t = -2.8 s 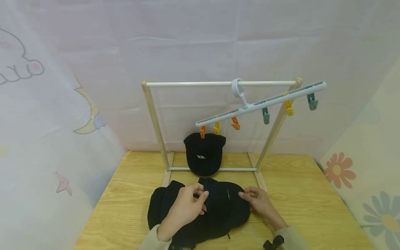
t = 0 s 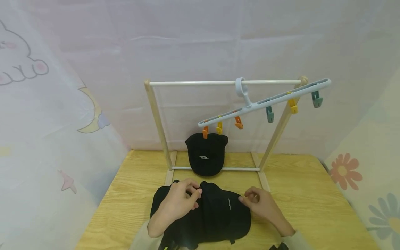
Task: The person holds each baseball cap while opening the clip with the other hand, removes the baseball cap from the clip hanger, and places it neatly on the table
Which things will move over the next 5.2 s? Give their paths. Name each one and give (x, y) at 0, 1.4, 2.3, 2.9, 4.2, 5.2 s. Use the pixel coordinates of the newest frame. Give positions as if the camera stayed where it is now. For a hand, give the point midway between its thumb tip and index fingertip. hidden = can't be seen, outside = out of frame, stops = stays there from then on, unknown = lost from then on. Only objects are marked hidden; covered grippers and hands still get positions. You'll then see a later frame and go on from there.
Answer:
left hand: (206, 191) (197, 162) (196, 146) (196, 138) (203, 139) (205, 141)
right hand: (246, 199) (231, 163) (223, 154) (219, 146) (209, 133) (209, 134)

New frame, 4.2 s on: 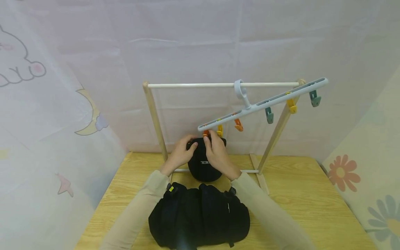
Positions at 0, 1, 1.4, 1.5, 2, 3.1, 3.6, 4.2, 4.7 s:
black baseball cap: (205, 160) (202, 163) (200, 163) (200, 163) (203, 163) (200, 163) (197, 163) (194, 160) hidden
left hand: (202, 141) (204, 143) (204, 143) (204, 143) (204, 143) (200, 143) (200, 144) (193, 137) unknown
right hand: (208, 135) (208, 135) (208, 134) (208, 133) (208, 132) (204, 129) (205, 127) (206, 126) unknown

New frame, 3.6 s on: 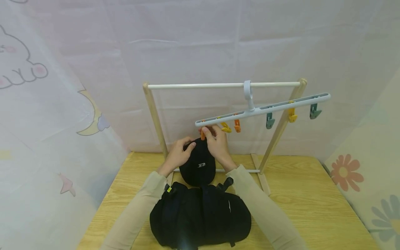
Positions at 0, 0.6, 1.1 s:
left hand: (201, 143) (194, 137) unknown

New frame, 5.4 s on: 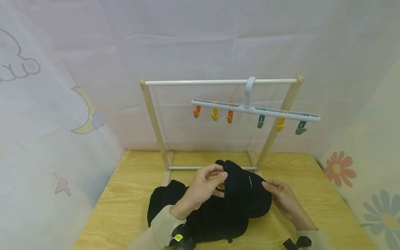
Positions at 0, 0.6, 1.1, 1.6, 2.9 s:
black baseball cap: (245, 190) (243, 198) (241, 202) (238, 206) hidden
left hand: (232, 175) (230, 181) (229, 187) (226, 192) unknown
right hand: (267, 186) (264, 194) (262, 198) (259, 201) unknown

